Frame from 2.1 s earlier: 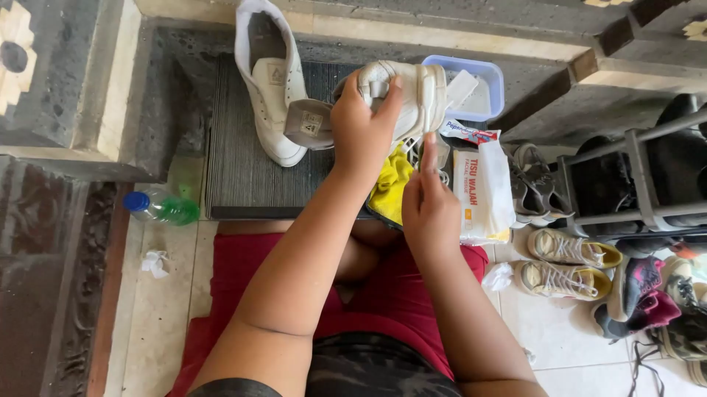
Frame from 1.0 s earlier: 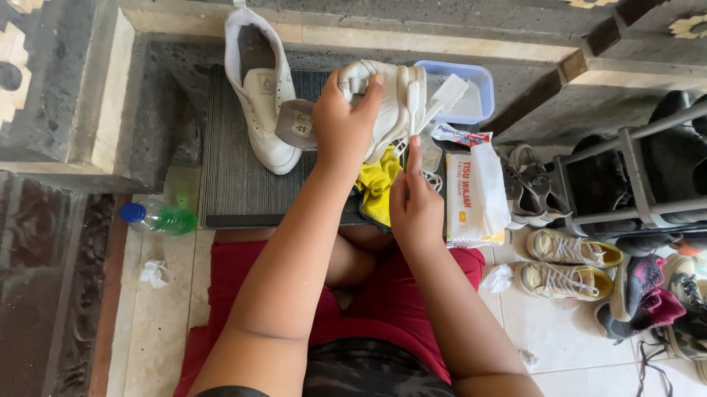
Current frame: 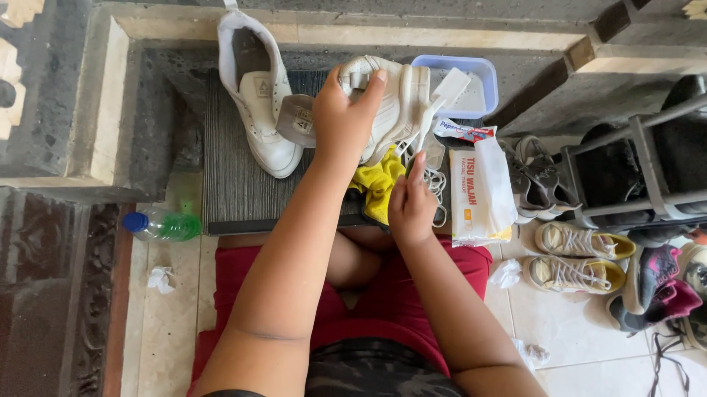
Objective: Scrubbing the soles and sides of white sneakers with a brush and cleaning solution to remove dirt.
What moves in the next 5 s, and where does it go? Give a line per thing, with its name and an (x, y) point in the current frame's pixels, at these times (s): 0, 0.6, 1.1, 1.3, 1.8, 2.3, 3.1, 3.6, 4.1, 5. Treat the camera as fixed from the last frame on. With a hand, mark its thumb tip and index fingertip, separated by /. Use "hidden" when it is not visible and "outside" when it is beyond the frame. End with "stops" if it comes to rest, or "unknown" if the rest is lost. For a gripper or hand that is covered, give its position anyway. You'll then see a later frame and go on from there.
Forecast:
white sneaker: (387, 105) (378, 105) (384, 108) (384, 104) (366, 101) (363, 83) (347, 135) (340, 139) stops
white and green toothbrush: (421, 141) (405, 140) (389, 155) (401, 131) (383, 137) (377, 169) (418, 165) (384, 171) (368, 139) (361, 149)
left hand: (381, 75)/(373, 83) (372, 65)/(363, 67) (379, 68)/(371, 73) (379, 68)/(372, 73) (355, 61)/(347, 73) (365, 106)/(346, 92) (336, 186)/(337, 168) (359, 150)/(335, 152) (362, 146)/(341, 150) (352, 142)/(334, 134)
right hand: (406, 180)/(422, 160) (395, 181)/(410, 159) (381, 188)/(395, 166) (388, 173)/(406, 149) (379, 177)/(391, 152) (374, 201)/(385, 175) (406, 211)/(422, 185) (388, 213)/(391, 181) (373, 178)/(372, 144) (365, 190)/(368, 161)

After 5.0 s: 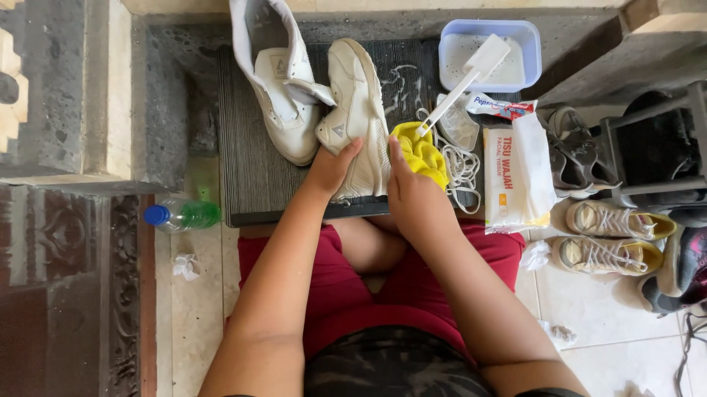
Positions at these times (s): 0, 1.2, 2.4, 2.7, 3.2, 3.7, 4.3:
white and green toothbrush: (386, 130) (370, 56) (368, 58) (362, 46) (364, 58) (372, 66) (380, 77)
left hand: (376, 122)/(354, 112) (365, 123)/(349, 113) (359, 122)/(349, 111) stops
right hand: (391, 176)/(393, 143) (385, 94)/(379, 63) (388, 85)/(380, 56) (384, 78)/(369, 50) (387, 89)/(367, 63) (392, 101)/(383, 75) (402, 112)/(395, 86)

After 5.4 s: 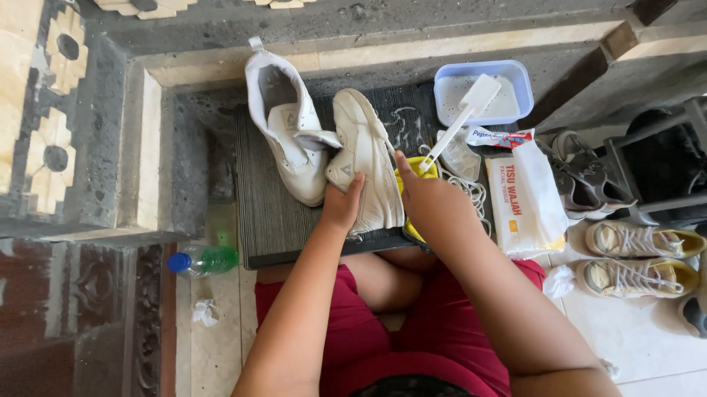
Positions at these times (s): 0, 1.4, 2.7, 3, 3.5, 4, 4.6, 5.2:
white and green toothbrush: (390, 148) (389, 160) (404, 202) (409, 173) (448, 165) (453, 169) (413, 199) (433, 186)
left hand: (365, 162)/(359, 155) (363, 166)/(355, 161) (361, 164)/(357, 160) (360, 162)/(355, 161) (352, 173)/(349, 164) (327, 180)/(346, 159) stops
right hand: (409, 189)/(401, 159) (404, 206)/(400, 165) (423, 253)/(414, 207) (420, 234)/(417, 189) (443, 212)/(467, 175) (449, 211)/(459, 180) (426, 236)/(424, 204) (442, 223)/(442, 193)

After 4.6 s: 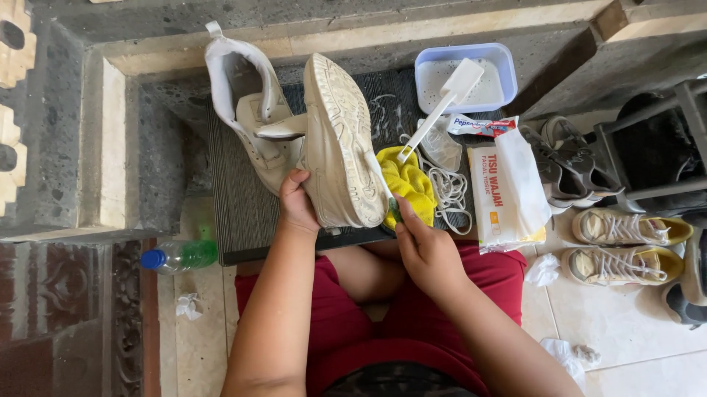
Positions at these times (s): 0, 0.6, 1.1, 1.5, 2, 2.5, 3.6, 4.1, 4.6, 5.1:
white sneaker: (341, 141) (343, 141) (343, 121) (313, 108) (345, 133) (342, 130) (372, 139) (377, 129) (375, 130) (371, 132)
white and green toothbrush: (388, 194) (408, 180) (437, 167) (449, 168) (450, 174) (434, 174) (452, 183) (463, 183) (468, 181) (462, 194)
left hand: (302, 173)/(321, 153) (306, 173)/(321, 152) (362, 181)/(343, 162) (358, 164)/(333, 127) (375, 172)/(344, 133) (344, 179)/(335, 144) (404, 155)/(331, 107) (415, 175)/(330, 112) (404, 161)/(331, 116) (403, 149)/(338, 111)
right hand: (401, 232)/(399, 199) (417, 219)/(418, 187) (435, 205)/(438, 181) (443, 208)/(438, 180) (442, 210)/(436, 180) (432, 212)/(425, 180) (444, 220)/(435, 189) (452, 220)/(445, 191) (460, 224)/(473, 190) (455, 239)/(470, 210)

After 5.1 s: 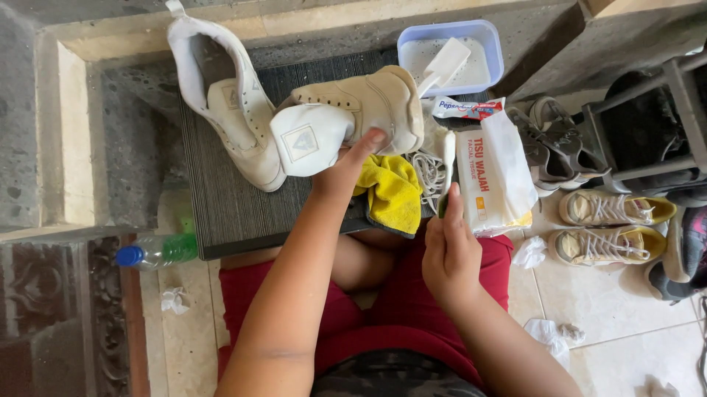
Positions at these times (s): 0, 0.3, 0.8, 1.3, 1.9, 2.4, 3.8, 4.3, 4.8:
white sneaker: (352, 116) (353, 121) (354, 120) (333, 121) (329, 125) (328, 121) (312, 143) (305, 191) (326, 145)
white and green toothbrush: (447, 179) (447, 153) (428, 162) (405, 164) (385, 159) (388, 167) (399, 165) (373, 201) (398, 202)
left hand: (387, 133)/(318, 94) (389, 138)/(327, 102) (390, 143)/(331, 103) (359, 130)/(315, 101) (349, 136)/(317, 102) (349, 128)/(316, 98) (305, 122)/(293, 129) (293, 180)/(274, 176) (306, 170)/(294, 157)
right hand: (441, 226)/(455, 195) (446, 209)/(451, 175) (432, 215)/(436, 179) (410, 215)/(410, 176) (397, 214)/(394, 175) (398, 217)/(397, 181) (407, 210)/(404, 167) (384, 236)/(375, 205) (406, 230)/(393, 197)

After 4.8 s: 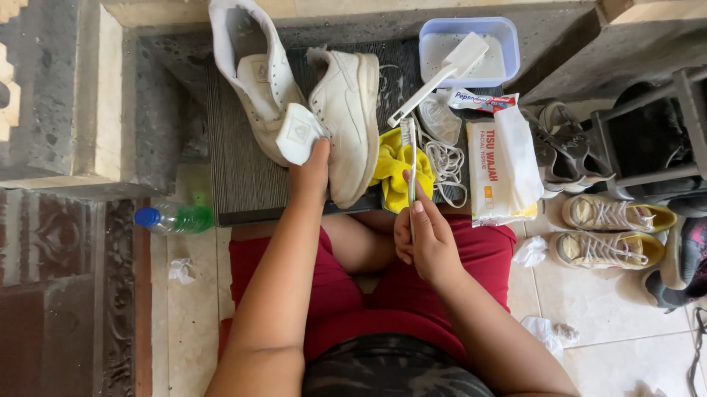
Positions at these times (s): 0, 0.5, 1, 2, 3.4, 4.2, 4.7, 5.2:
white sneaker: (344, 124) (345, 119) (323, 109) (391, 95) (391, 95) (391, 95) (391, 95) (349, 102)
white and green toothbrush: (412, 176) (398, 171) (450, 147) (467, 140) (468, 142) (463, 147) (486, 136) (462, 133)
left hand: (324, 146)/(312, 134) (338, 119)/(306, 111) (319, 93)/(279, 84) (386, 102)/(303, 88) (445, 145)/(443, 132) (440, 142)/(440, 128) (420, 95)/(386, 52) (341, 88)/(313, 82)
right hand: (417, 204)/(407, 172) (406, 212)/(406, 174) (447, 178)/(451, 150) (474, 162)/(467, 137) (474, 159)/(467, 148) (474, 163)/(464, 151) (500, 159)/(490, 131) (475, 165)/(466, 133)

